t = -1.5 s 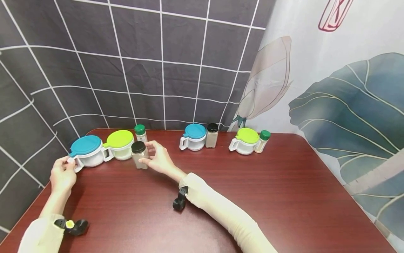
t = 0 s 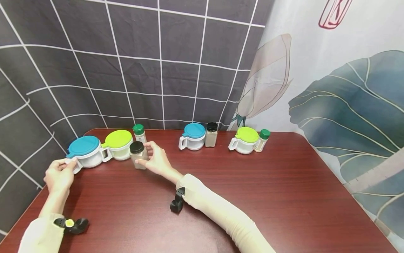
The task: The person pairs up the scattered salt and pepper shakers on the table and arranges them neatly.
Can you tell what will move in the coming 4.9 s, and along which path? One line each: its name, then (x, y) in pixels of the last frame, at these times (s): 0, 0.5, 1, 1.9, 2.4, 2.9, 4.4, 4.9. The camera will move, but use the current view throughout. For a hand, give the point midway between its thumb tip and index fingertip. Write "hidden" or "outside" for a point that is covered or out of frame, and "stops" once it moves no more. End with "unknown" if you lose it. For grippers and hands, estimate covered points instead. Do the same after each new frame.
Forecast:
white seasoning pot with blue lid: (86, 152) (85, 153) (83, 156) (80, 157) (79, 158) (83, 158) (114, 160) (124, 158)
square shaker with black cap: (138, 155) (138, 155) (138, 156) (142, 157) (146, 157) (150, 156) (160, 157) (164, 157)
left hand: (73, 162) (71, 164) (69, 165) (63, 167) (61, 167) (64, 167) (97, 166) (109, 164)
right hand: (141, 154) (141, 154) (141, 154) (144, 156) (147, 155) (152, 154) (162, 155) (166, 156)

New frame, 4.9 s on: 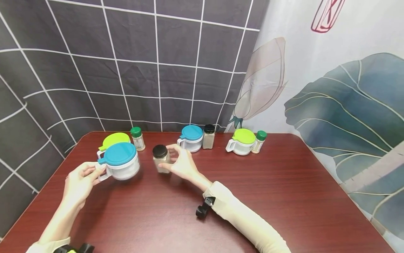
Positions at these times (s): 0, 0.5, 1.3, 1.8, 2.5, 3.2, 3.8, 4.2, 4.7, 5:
white seasoning pot with blue lid: (122, 161) (129, 160) (142, 159) (150, 159) (161, 160) (169, 159) (176, 158) (181, 157) (185, 156) (187, 155)
square shaker with black cap: (162, 159) (165, 159) (174, 158) (181, 157) (190, 158) (198, 158) (204, 155) (207, 154) (209, 152) (210, 151)
left hand: (106, 167) (114, 166) (127, 164) (135, 163) (146, 162) (155, 162) (162, 159) (168, 158) (172, 157) (175, 156)
right hand: (164, 158) (168, 158) (177, 157) (183, 155) (192, 157) (201, 156) (206, 154) (210, 152) (212, 150) (213, 148)

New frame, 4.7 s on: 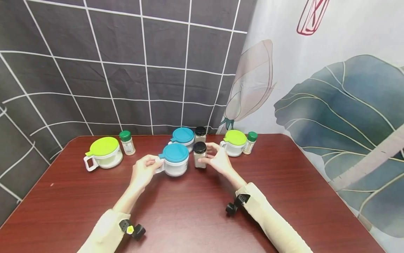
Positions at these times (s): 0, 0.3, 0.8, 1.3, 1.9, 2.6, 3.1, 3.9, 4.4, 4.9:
white seasoning pot with blue lid: (175, 160) (178, 158) (182, 157) (183, 157) stops
left hand: (162, 161) (165, 160) (170, 159) (172, 160) (173, 158) (173, 158) (175, 158) (175, 159) (174, 158) (171, 156)
right hand: (203, 152) (205, 151) (206, 150) (206, 150) (208, 151) (208, 152) (208, 152) (208, 152) (209, 149) (212, 148)

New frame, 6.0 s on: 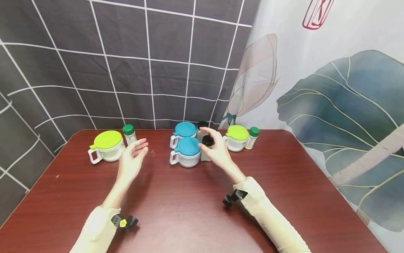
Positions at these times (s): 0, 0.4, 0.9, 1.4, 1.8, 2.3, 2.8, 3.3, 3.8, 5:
left hand: (148, 143) (140, 144) (132, 145) (123, 146) (117, 146) (108, 146) (101, 146) (92, 144) (90, 145) (95, 147)
right hand: (202, 137) (193, 137) (179, 140) (169, 140) (161, 139) (154, 139) (147, 137) (144, 136) (139, 134) (134, 132)

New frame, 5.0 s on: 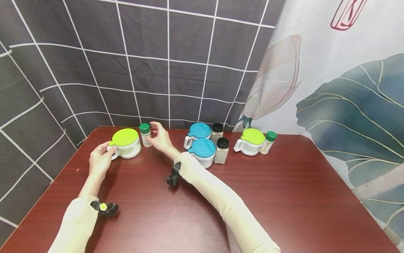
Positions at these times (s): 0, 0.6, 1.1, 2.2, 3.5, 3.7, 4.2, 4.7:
white seasoning pot with lime green lid: (127, 143) (127, 143) (127, 143) (129, 145) (131, 148) (132, 148) (135, 149) (141, 150)
round shaker with green cap: (146, 135) (146, 135) (146, 137) (150, 141) (154, 141) (154, 141) (156, 142) (162, 144)
left hand: (113, 144) (113, 146) (113, 147) (115, 149) (116, 152) (116, 152) (118, 152) (124, 153)
right hand: (150, 131) (149, 133) (148, 134) (151, 139) (154, 139) (154, 140) (157, 141) (162, 143)

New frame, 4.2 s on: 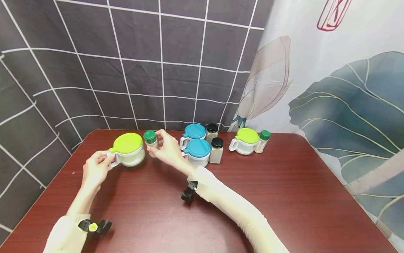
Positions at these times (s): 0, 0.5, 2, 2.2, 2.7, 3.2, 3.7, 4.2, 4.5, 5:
white seasoning pot with lime green lid: (129, 150) (135, 150) (155, 156) (157, 156) (167, 160) (181, 165) (193, 169) (204, 172) (210, 171) (218, 168)
round shaker with green cap: (151, 143) (157, 144) (181, 149) (184, 150) (193, 155) (206, 159) (220, 162) (229, 163) (235, 162) (242, 162)
left hand: (114, 154) (119, 155) (138, 158) (141, 159) (151, 162) (165, 166) (178, 170) (190, 173) (195, 173) (205, 170)
right hand: (152, 142) (157, 144) (181, 148) (184, 149) (194, 155) (207, 158) (222, 161) (230, 162) (236, 162) (244, 161)

